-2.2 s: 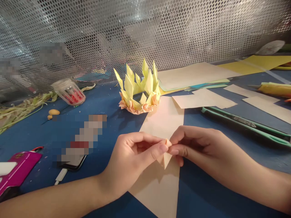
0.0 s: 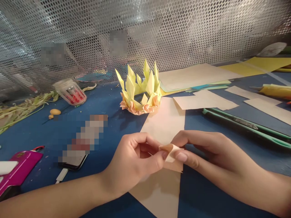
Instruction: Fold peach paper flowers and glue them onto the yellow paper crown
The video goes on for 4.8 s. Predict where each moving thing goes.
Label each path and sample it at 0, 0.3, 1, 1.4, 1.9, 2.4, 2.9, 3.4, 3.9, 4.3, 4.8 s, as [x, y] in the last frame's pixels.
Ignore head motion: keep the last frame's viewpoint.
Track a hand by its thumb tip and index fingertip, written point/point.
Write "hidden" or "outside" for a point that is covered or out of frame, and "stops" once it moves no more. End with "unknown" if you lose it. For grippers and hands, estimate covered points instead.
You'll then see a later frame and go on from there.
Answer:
small folded peach paper: [172, 157] [175, 155] [169, 160] [166, 154] [167, 157] [168, 157] [168, 151] [166, 152] [170, 158] [171, 165] [161, 142]
left hand: [175, 166]/[164, 156] [178, 168]/[170, 163] [175, 163]/[162, 154] [165, 161]/[157, 152] [171, 161]/[158, 154] [182, 169]/[164, 152] [176, 151]/[173, 146] [176, 161]/[168, 151] [180, 164]/[162, 155] [181, 164]/[165, 156] [164, 136]/[158, 133]
right hand: [165, 155]/[172, 163] [166, 149]/[182, 165] [170, 154]/[164, 158] [169, 152]/[158, 152] [173, 155]/[162, 159] [176, 149]/[169, 158] [166, 148]/[168, 154] [165, 152]/[165, 157] [172, 147]/[168, 158] [170, 152]/[170, 165] [166, 145]/[162, 130]

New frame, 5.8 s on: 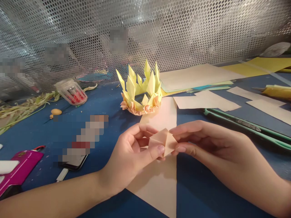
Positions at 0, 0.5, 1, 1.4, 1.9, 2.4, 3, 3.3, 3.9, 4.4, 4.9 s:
small folded peach paper: [163, 142] [165, 143] [163, 147] [165, 150] [168, 148] [164, 146] [165, 144] [164, 143] [169, 147] [175, 158] [167, 155]
left hand: [171, 144]/[160, 137] [173, 144]/[161, 135] [177, 166]/[162, 139] [175, 159]/[160, 141] [171, 142]/[159, 154] [172, 149]/[164, 153] [178, 147]/[162, 156] [177, 149]/[168, 156] [169, 141]/[158, 122] [171, 146]/[165, 131] [168, 139]/[159, 136]
right hand: [173, 143]/[170, 137] [172, 148]/[175, 143] [169, 158]/[173, 165] [166, 167]/[180, 151] [165, 160]/[180, 146] [163, 159]/[172, 146] [162, 154]/[174, 162] [162, 157]/[174, 162] [182, 145]/[178, 153] [195, 147]/[185, 156] [182, 148]/[180, 161]

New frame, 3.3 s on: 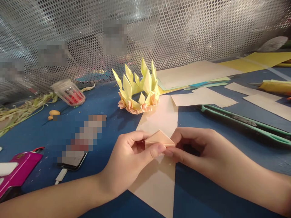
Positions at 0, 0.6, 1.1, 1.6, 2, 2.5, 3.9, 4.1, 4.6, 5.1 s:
small folded peach paper: [160, 140] [164, 144] [170, 155] [163, 152] [164, 153] [158, 147] [163, 153] [163, 155] [163, 156] [162, 152]
left hand: [172, 146]/[164, 153] [163, 138]/[154, 120] [166, 143]/[160, 129] [163, 136]/[154, 134] [177, 155]/[153, 145] [164, 147]/[150, 137] [175, 160]/[159, 149] [174, 162]/[160, 150] [166, 157]/[157, 146] [169, 156]/[157, 147]
right hand: [158, 154]/[171, 159] [177, 141]/[174, 150] [189, 143]/[180, 152] [176, 145]/[175, 157] [181, 142]/[171, 158] [176, 152]/[157, 142] [166, 159]/[177, 157] [168, 164]/[177, 157] [168, 167]/[177, 154] [165, 167]/[172, 156]

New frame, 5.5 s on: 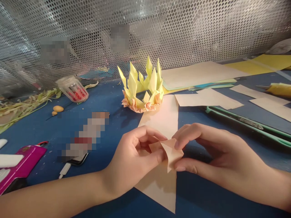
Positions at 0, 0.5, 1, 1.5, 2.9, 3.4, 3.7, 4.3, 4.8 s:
small folded peach paper: [169, 153] [174, 151] [174, 152] [175, 161] [168, 137] [168, 141] stops
left hand: [174, 161]/[166, 143] [173, 148]/[171, 148] [176, 153]/[168, 150] [173, 157]/[168, 153] [168, 135]/[161, 137] [177, 161]/[165, 149] [180, 164]/[162, 149] [177, 161]/[169, 147] [178, 162]/[170, 146]
right hand: [170, 163]/[176, 154] [169, 152]/[177, 143] [171, 150]/[170, 143] [169, 150]/[176, 160] [170, 139]/[172, 126] [167, 145]/[173, 149] [166, 142]/[175, 148] [165, 151]/[175, 148] [168, 153]/[179, 139]

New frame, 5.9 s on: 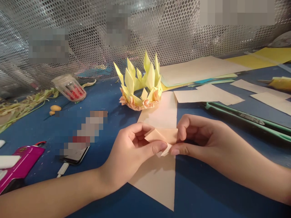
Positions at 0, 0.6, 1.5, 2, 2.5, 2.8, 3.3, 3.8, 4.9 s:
small folded peach paper: [163, 139] [165, 142] [166, 139] [162, 137] [161, 148] [159, 150] [161, 151] [161, 149] [160, 140]
left hand: [173, 148]/[158, 142] [180, 157]/[164, 157] [175, 143]/[163, 148] [170, 133]/[168, 138] [168, 138]/[164, 140] [164, 134]/[166, 136] [171, 142]/[167, 137] [171, 144]/[169, 135] [172, 143]/[166, 138]
right hand: [164, 155]/[182, 142] [165, 148]/[174, 140] [163, 151]/[180, 153] [162, 142]/[161, 141] [166, 155]/[165, 143] [166, 155]/[161, 151] [162, 144]/[168, 147] [161, 150]/[170, 141] [167, 144]/[166, 147]

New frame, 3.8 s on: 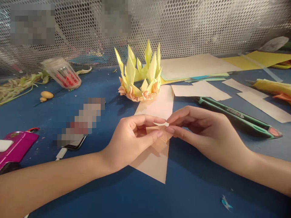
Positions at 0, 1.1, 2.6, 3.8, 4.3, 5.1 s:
small folded peach paper: [160, 134] [159, 126] [161, 123] [159, 125] [161, 128] [164, 128]
left hand: [168, 130]/[167, 123] [170, 129]/[164, 125] [171, 135]/[167, 130] [171, 129]/[173, 131] [168, 119]/[179, 135] [169, 124]/[173, 119]
right hand: [160, 134]/[167, 127] [165, 130]/[164, 132] [164, 129]/[174, 126] [168, 129]/[169, 130] [171, 128]/[161, 132] [172, 128]/[171, 135]

